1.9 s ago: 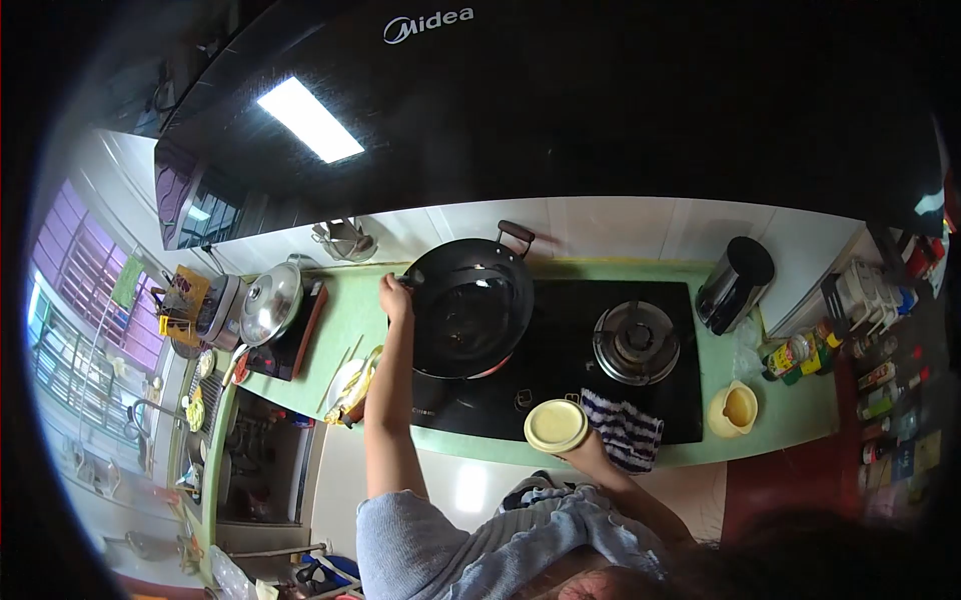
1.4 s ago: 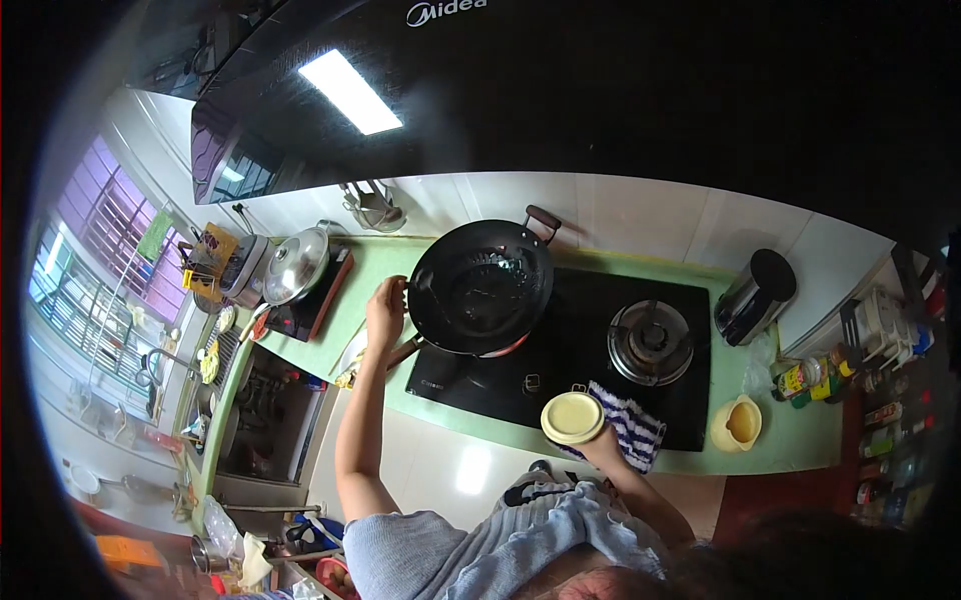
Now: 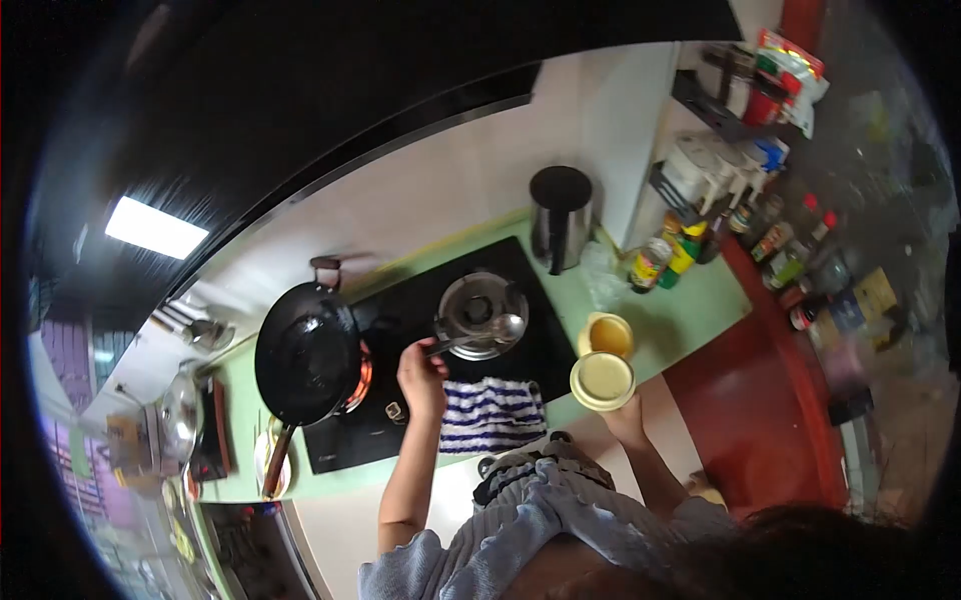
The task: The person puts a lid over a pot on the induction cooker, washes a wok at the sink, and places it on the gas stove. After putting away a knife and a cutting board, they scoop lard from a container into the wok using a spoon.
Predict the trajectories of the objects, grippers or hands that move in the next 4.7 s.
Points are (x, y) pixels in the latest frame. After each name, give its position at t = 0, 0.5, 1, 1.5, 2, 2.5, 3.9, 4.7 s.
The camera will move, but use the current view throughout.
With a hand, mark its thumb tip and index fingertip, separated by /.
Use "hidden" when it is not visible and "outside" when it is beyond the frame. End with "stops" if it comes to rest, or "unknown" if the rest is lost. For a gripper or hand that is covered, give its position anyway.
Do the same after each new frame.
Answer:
metal spoon: (478, 336) (603, 334) (592, 331) (592, 317) (360, 356) (279, 406) (251, 393) (293, 366)
cream jar lid with red knob: (602, 379) (671, 392) (671, 376) (627, 332) (423, 351) (379, 390) (457, 384) (572, 352)
left hand: (412, 346)/(429, 342) (591, 330)/(594, 331) (555, 324)/(565, 324) (527, 310)/(544, 310) (306, 394)/(317, 385) (250, 423)/(260, 416) (240, 390)/(246, 392) (265, 410)/(272, 398)
right hand: (591, 397)/(600, 377) (660, 407)/(670, 393) (661, 388)/(668, 376) (615, 344)/(626, 326) (425, 374)/(423, 344) (386, 413)/(382, 386) (457, 405)/(460, 383) (563, 369)/(571, 348)

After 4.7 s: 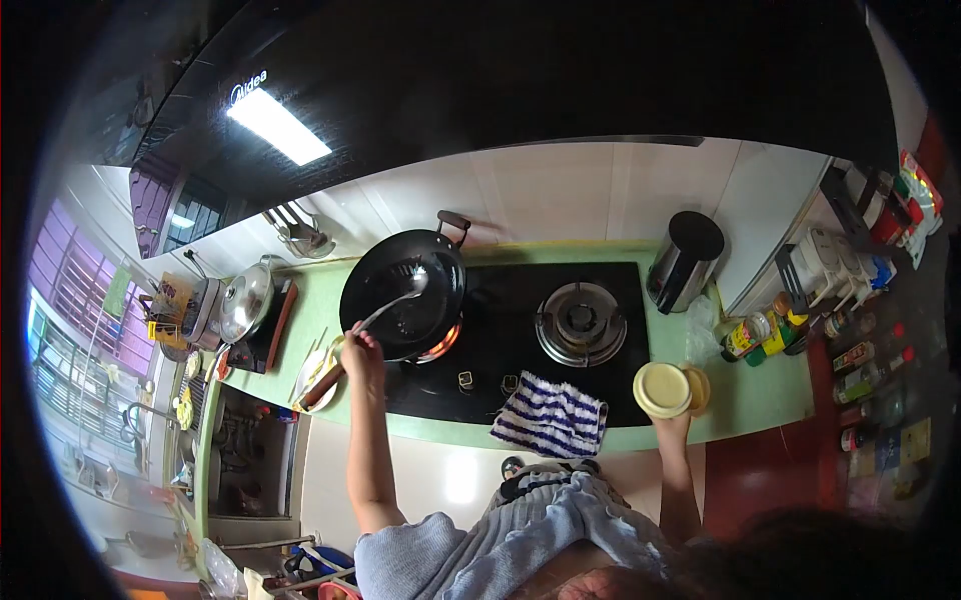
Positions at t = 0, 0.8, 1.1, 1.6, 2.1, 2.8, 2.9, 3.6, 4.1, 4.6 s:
metal spoon: (393, 301) (680, 382) (684, 381) (700, 373) (654, 353) (383, 323) (399, 316) (356, 268) (366, 252) (342, 292)
cream jar lid with red knob: (662, 388) (748, 440) (752, 438) (741, 413) (676, 364) (513, 360) (523, 365) (548, 381) (546, 384) (553, 389)
left hand: (347, 330)/(359, 322) (672, 369)/(674, 373) (667, 364)/(672, 369) (663, 351)/(674, 356) (598, 337)/(614, 340) (351, 321)/(362, 320) (371, 309)/(382, 309) (341, 265)/(347, 263) (352, 256)/(358, 252) (338, 293)/(340, 294)
right hand: (648, 401)/(663, 385) (726, 448)/(740, 438) (730, 446)/(743, 436) (722, 420)/(735, 411) (660, 374)/(673, 359) (511, 381)/(521, 355) (520, 387)/(530, 361) (545, 398)/(556, 381) (542, 401)/(553, 382) (548, 407)/(558, 388)

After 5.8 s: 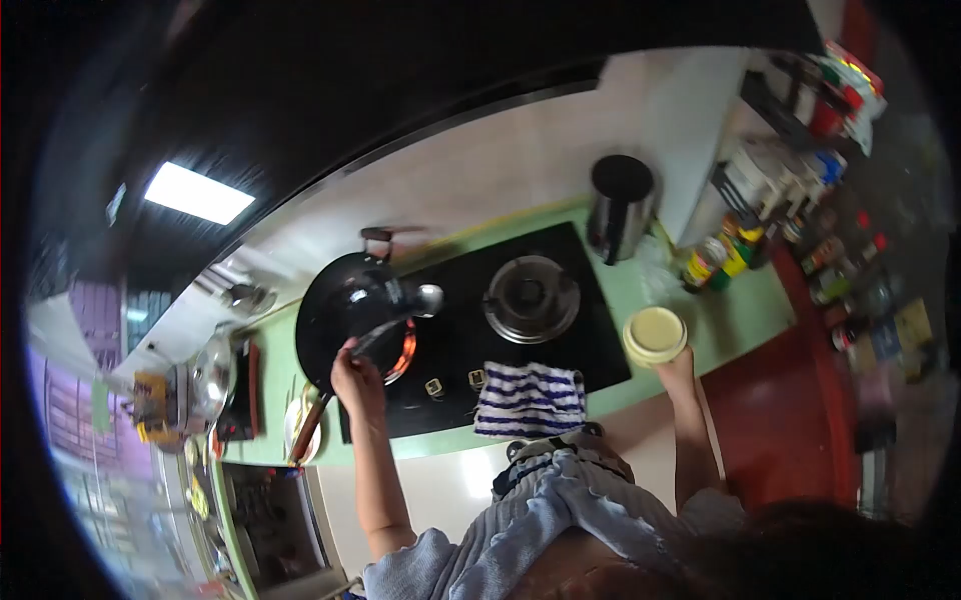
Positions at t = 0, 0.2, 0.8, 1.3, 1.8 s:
metal spoon: (396, 318) (567, 319) (635, 346) hidden hidden
cream jar lid with red knob: (655, 334) (695, 325) (665, 328) (644, 339) (626, 360)
left hand: (344, 349)/(352, 338) (510, 321)/(524, 319) (625, 347)/(625, 342) (391, 427)/(378, 415) (293, 446)/(291, 437)
right hand: (644, 348)/(655, 327) (683, 342)/(691, 327) (674, 332)/(668, 319) (655, 344)/(650, 317) (501, 477)/(499, 454)

